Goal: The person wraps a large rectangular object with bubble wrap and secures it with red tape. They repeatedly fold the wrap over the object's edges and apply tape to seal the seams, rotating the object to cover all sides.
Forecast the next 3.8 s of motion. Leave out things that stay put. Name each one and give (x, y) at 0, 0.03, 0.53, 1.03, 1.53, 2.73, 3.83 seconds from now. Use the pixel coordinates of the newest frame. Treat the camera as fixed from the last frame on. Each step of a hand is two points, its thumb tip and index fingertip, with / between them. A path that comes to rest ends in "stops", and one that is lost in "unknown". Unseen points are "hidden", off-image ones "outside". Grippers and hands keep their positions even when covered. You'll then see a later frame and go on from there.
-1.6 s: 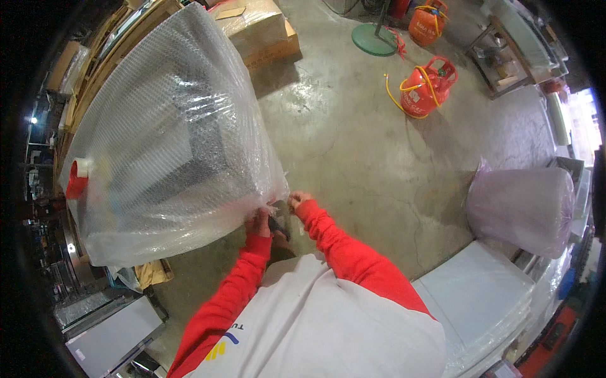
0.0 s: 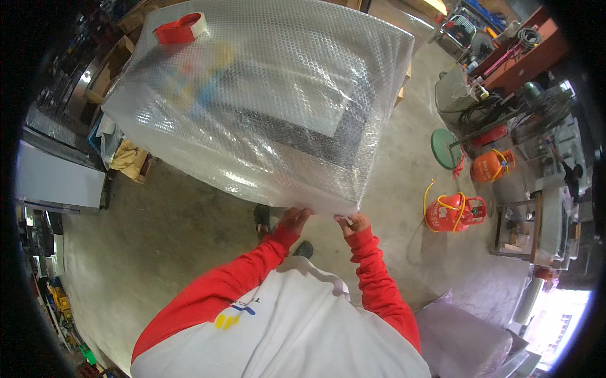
red tape dispenser: (181, 29) (181, 29) (181, 29) (181, 29) (183, 29) (336, 225) (360, 197)
large bubble wrap sheet: (270, 104) (270, 101) (266, 96) (253, 90) (243, 91) (273, 101) (274, 87)
left hand: (311, 216)/(308, 216) (310, 213)/(309, 214) (328, 213)/(326, 212) (346, 216)/(344, 215) (348, 221)/(348, 209) (317, 212)/(320, 203) (327, 205)/(340, 188)
right hand: (338, 218)/(336, 212) (338, 217)/(337, 210) (338, 214)/(338, 209) (362, 86)/(363, 101) (189, 37)/(186, 22) (332, 242)/(331, 229) (347, 194)/(356, 192)

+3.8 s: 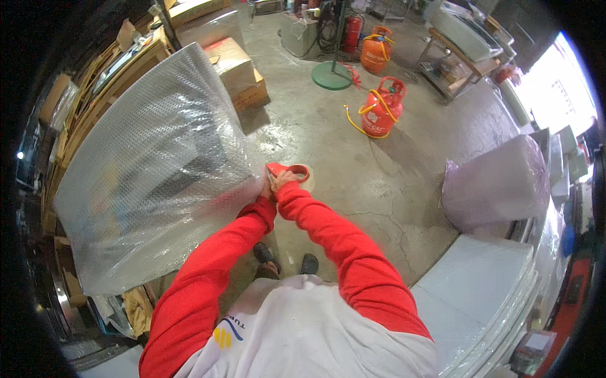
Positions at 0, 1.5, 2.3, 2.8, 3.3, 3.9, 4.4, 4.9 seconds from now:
red tape dispenser: (289, 174) (268, 218) (273, 218) (305, 241) (222, 275) (70, 206) (77, 201) (78, 201)
large bubble wrap sheet: (159, 170) (155, 172) (163, 179) (166, 182) (152, 181) (152, 181) (152, 181) (163, 187)
left hand: (273, 204)/(269, 184) (231, 158)/(224, 147) (263, 223)/(273, 216) (271, 208)/(280, 202) unknown
right hand: (278, 182)/(282, 174) (272, 241)/(270, 216) (277, 238)/(279, 224) (299, 247)/(298, 234) (227, 286)/(204, 269) (86, 217)/(66, 207) (83, 208)/(73, 203) (173, 286)/(175, 285)

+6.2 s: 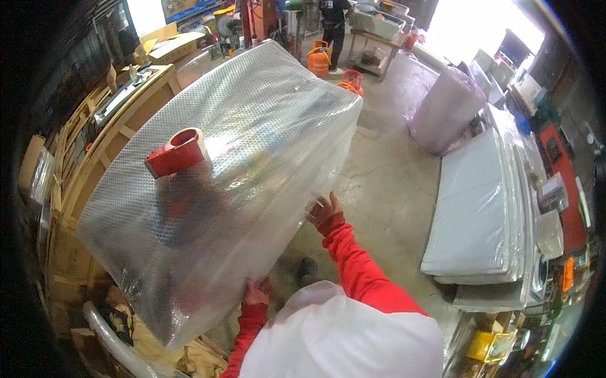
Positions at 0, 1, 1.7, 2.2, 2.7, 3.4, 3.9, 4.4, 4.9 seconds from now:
red tape dispenser: (177, 153) (177, 153) (177, 153) (177, 153) (177, 153) (172, 156) (263, 303) (257, 344) (243, 313)
large bubble wrap sheet: (223, 184) (235, 171) (237, 170) (229, 176) (214, 194) (183, 234) stops
left hand: (246, 283)/(253, 275) (253, 259)/(254, 256) (246, 300)/(248, 294) (235, 286)/(237, 282) (225, 314)/(224, 312) (233, 301)/(240, 301) (231, 336)/(245, 332) (237, 330)/(238, 329) (193, 294)/(185, 284)
right hand: (333, 191)/(317, 197) (326, 168)/(322, 172) (341, 172)/(338, 175) (329, 173)/(326, 175) (330, 164)/(327, 165) (188, 155)/(181, 132) (272, 316)/(278, 284) (271, 354)/(263, 339) (255, 327)/(245, 311)

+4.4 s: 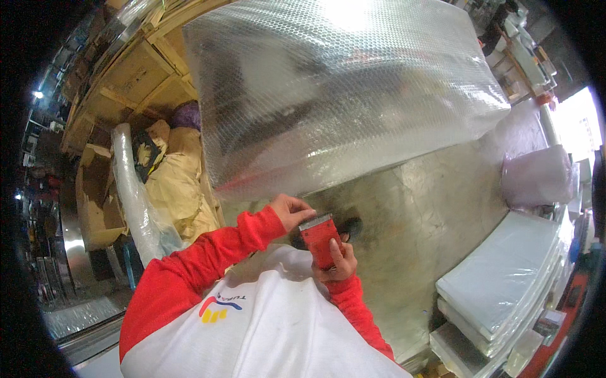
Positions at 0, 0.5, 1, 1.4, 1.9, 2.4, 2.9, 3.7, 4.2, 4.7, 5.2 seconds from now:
red tape dispenser: (321, 240) (313, 203) (320, 222) (318, 212) (320, 210) (320, 223) (372, 220) (399, 160) (397, 178) (397, 187) (415, 212)
large bubble wrap sheet: (336, 90) (336, 90) (338, 100) (333, 94) (335, 94) (340, 91) (350, 84) (350, 84) (348, 94) (343, 95) (345, 104)
left hand: (314, 212)/(312, 213) (302, 146)/(310, 127) (295, 221)/(298, 204) (289, 212)/(291, 187) (304, 208)/(315, 192) (313, 197)/(316, 186) (363, 193)/(359, 198) (412, 112)/(423, 106) (372, 184)/(368, 173) (373, 174)/(362, 168) (362, 179)/(357, 173)
right hand: (320, 260)/(336, 238) (310, 225)/(318, 202) (314, 241)/(323, 218) (312, 232)/(322, 208) (313, 226)/(319, 202) (317, 237)/(322, 217) (366, 246)/(379, 219) (390, 185)/(406, 161) (388, 198)/(403, 174) (392, 206)/(402, 185) (410, 233)/(420, 207)

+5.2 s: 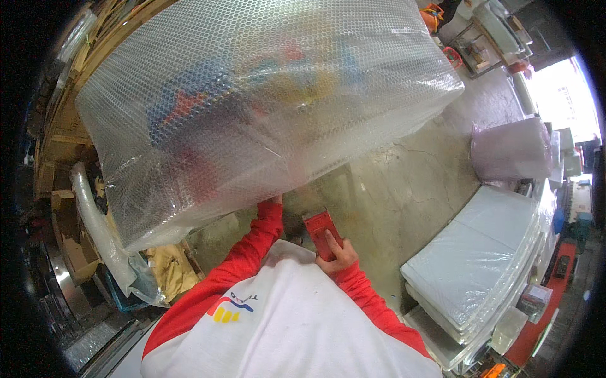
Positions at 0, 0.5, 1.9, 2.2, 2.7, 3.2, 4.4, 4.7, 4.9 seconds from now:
red tape dispenser: (323, 234) (318, 224) (300, 182) (309, 200) (371, 199) (407, 160) (398, 156) (413, 169) (413, 166)
large bubble wrap sheet: (265, 104) (263, 97) (263, 89) (265, 77) (287, 75) (287, 75) (309, 73) (312, 76) (317, 73)
left hand: (279, 190)/(274, 185) (275, 187)/(275, 185) (290, 180)/(288, 165) (286, 177)/(282, 161) (358, 171)/(353, 177) (413, 102)/(409, 100) (373, 146)/(367, 135) (387, 147)/(385, 138) (386, 141)/(383, 130)
right hand: (322, 255)/(327, 230) (316, 242)/(322, 220) (293, 199)/(292, 180) (303, 207)/(299, 197) (364, 222)/(379, 196) (399, 181)/(415, 159) (397, 177)/(406, 154) (411, 191)/(419, 166) (411, 189)/(419, 163)

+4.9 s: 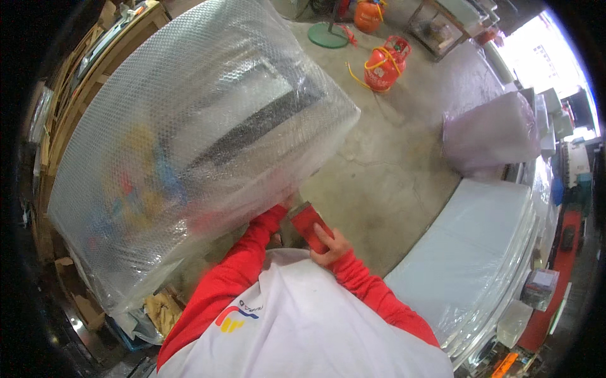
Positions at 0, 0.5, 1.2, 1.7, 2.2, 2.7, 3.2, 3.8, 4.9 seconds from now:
red tape dispenser: (311, 227) (292, 206) (299, 205) (333, 228) (358, 201) (338, 173) (280, 211) (238, 232) (144, 315)
large bubble wrap sheet: (199, 146) (199, 146) (201, 140) (223, 120) stops
left hand: (293, 191)/(289, 179) (264, 200)/(261, 192) (278, 198)/(276, 184) (308, 193)/(302, 209) (343, 174)/(339, 180) (319, 105)/(315, 100) (337, 125)/(352, 113) (137, 251)/(135, 225) (120, 308)/(117, 303)
right hand: (313, 251)/(316, 224) (294, 229)/(297, 205) (281, 217)/(282, 210) (322, 247)/(345, 221) (350, 226)/(368, 199) (344, 181)/(342, 163) (280, 224)/(292, 197) (234, 252)/(246, 231) (143, 325)/(147, 311)

